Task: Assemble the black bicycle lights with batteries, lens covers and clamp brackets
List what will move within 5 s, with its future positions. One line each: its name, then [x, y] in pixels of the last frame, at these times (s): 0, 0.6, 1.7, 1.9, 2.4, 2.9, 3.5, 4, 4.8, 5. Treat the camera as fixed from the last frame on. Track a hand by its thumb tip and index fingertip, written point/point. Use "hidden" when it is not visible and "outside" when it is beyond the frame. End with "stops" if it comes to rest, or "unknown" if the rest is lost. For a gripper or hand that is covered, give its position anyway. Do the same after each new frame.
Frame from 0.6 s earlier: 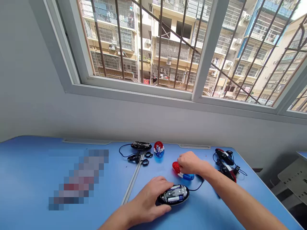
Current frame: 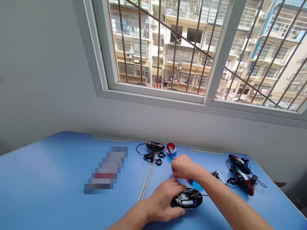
red, white and blue lens cover: [194, 183] hidden [201, 170] [200, 170] [203, 172] [225, 151] [236, 141] [196, 176] [189, 183] [189, 184]
left hand: [184, 214]/[187, 201] [183, 216]/[186, 203] [179, 207]/[187, 184] [179, 205]/[187, 185] [177, 201]/[187, 184] [178, 202]/[187, 182] [176, 199]/[185, 177] [178, 206]/[182, 168] [180, 208]/[185, 173] [181, 209]/[186, 177]
right hand: [175, 172]/[176, 173] [176, 174]/[178, 177] [197, 180]/[196, 169] [199, 181]/[196, 169] [203, 184]/[196, 172] [210, 166]/[206, 152] [217, 164]/[213, 151] [200, 202]/[192, 182] [199, 206]/[188, 187] [198, 206]/[188, 187]

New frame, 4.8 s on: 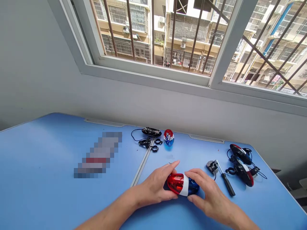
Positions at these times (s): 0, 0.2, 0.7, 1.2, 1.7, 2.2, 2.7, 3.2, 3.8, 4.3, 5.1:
black bicycle light base with cable: [178, 191] [179, 191] [181, 191] hidden hidden hidden [183, 187] [182, 184] [182, 183] [182, 185] [181, 187]
red, white and blue lens cover: [183, 185] [183, 185] [183, 185] [184, 184] [184, 185] [185, 184] [185, 179] [183, 175] [183, 173] [183, 176] hidden
left hand: [174, 195]/[182, 162] [174, 196]/[182, 167] [178, 193]/[186, 174] [171, 191]/[184, 173] [174, 191]/[188, 177] [176, 185]/[189, 176] [176, 186]/[184, 176] [176, 180]/[181, 182] [177, 179]/[182, 179] [177, 181]/[183, 180] [173, 194]/[186, 175]
right hand: [193, 196]/[183, 177] [193, 196]/[183, 177] [193, 199]/[182, 175] [192, 200]/[189, 180] [195, 198]/[190, 179] [197, 196]/[191, 182] [194, 190]/[186, 174] [194, 190]/[185, 177] [193, 189]/[186, 181] [192, 192]/[184, 178] [192, 189]/[187, 190]

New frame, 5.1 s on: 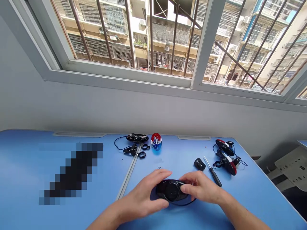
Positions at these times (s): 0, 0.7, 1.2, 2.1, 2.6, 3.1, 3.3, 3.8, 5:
black bicycle light base with cable: [171, 190] [170, 188] [170, 189] [173, 196] [173, 194] [168, 182] stops
tiny dark screw: [159, 167] [159, 167] [159, 167] hidden hidden hidden [183, 161] [180, 171] [177, 175]
left hand: [162, 199]/[175, 177] [162, 198]/[175, 182] [162, 200]/[175, 184] [167, 210]/[175, 194] [164, 206]/[175, 192] [160, 190]/[172, 172] stops
right hand: [182, 190]/[178, 192] [192, 207]/[198, 208] [179, 203]/[173, 206] [162, 170]/[162, 174] [181, 166]/[179, 169] [187, 166]/[183, 169] [185, 163]/[179, 163] [181, 172]/[178, 173] [182, 174]/[176, 178]

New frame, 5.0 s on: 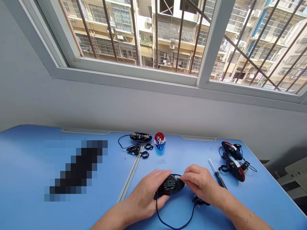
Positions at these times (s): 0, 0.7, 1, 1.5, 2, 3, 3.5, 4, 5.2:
black bicycle light base with cable: [170, 185] [170, 185] [170, 186] [170, 186] [169, 186] [170, 185] [167, 187] [166, 192] [169, 195]
left hand: [163, 194]/[176, 175] [164, 195]/[175, 176] [164, 194]/[176, 176] [163, 194]/[175, 175] [164, 194]/[175, 176] [161, 195]/[174, 172] [160, 213]/[174, 170] [149, 215]/[171, 179] [161, 208]/[172, 187]
right hand: [186, 178]/[180, 182] [187, 178]/[180, 182] [188, 178]/[180, 182] [188, 179]/[180, 183] [191, 182]/[181, 185] [191, 174]/[187, 178] [185, 192]/[180, 190] [185, 195]/[175, 182] [193, 172]/[188, 173]

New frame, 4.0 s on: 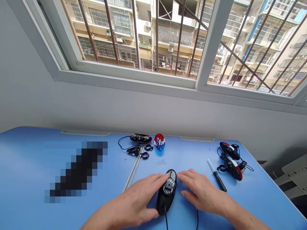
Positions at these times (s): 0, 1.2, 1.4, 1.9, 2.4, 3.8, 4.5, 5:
tiny dark screw: hidden [187, 172] [187, 172] [185, 186] [181, 190] stops
left hand: [149, 214]/[171, 178] [161, 207]/[172, 187] [165, 209]/[170, 191] [164, 204]/[170, 188] [165, 203]/[169, 189] [164, 201]/[168, 187] stops
right hand: [185, 194]/[175, 181] [192, 172]/[188, 173] [192, 170]/[190, 175] [192, 185]/[187, 192] [186, 188]/[182, 195] stops

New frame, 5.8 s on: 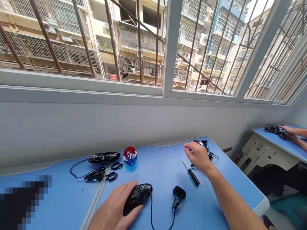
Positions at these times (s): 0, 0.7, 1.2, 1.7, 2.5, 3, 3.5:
black bicycle light base with cable: [138, 197] [140, 199] [139, 201] [140, 198] [146, 200] [148, 199] [148, 199]
black-handled screwdriver: [191, 174] [193, 175] [184, 162] [158, 161] [164, 162] [164, 166] [164, 168]
left hand: [136, 203]/[139, 184] [136, 206]/[143, 180] [137, 207]/[143, 188] [141, 207]/[145, 183] [138, 218]/[147, 181] [29, 200]/[4, 206] unknown
right hand: [186, 148]/[182, 148] [197, 183]/[195, 180] [186, 156]/[185, 160] [161, 147]/[164, 152] [165, 157]/[163, 159] [162, 161]/[161, 164] [161, 163]/[160, 166]

